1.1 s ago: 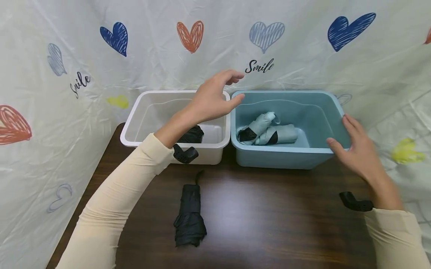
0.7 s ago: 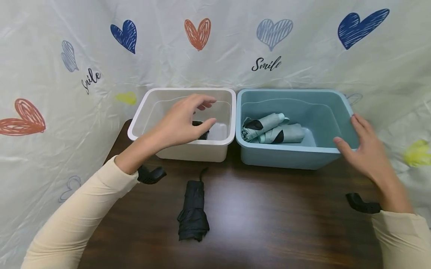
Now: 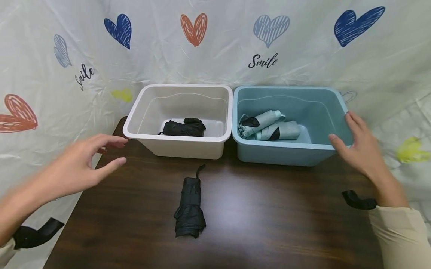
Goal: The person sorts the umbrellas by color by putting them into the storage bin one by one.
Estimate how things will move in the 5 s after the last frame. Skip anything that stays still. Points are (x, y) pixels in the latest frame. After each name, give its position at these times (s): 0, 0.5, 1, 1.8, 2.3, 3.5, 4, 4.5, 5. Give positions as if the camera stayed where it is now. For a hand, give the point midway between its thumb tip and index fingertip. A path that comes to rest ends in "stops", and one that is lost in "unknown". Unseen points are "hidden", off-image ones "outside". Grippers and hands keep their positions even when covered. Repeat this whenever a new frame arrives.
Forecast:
black folded umbrella: (190, 208) (190, 208) (190, 208) (189, 207) (190, 207) (190, 207) (183, 199) (162, 169) (151, 130)
left hand: (133, 154) (152, 171) (173, 179) (189, 195) (196, 198) (197, 201) (190, 191) (169, 162) (158, 126)

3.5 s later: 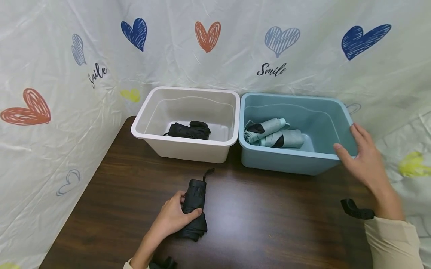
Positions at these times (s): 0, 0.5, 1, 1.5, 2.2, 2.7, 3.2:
black folded umbrella: (194, 209) (188, 201) (171, 169) (162, 130) (178, 111) (180, 114) (188, 132)
left hand: (201, 204) (195, 193) (177, 162) (169, 126) (180, 112) (182, 113) (167, 110)

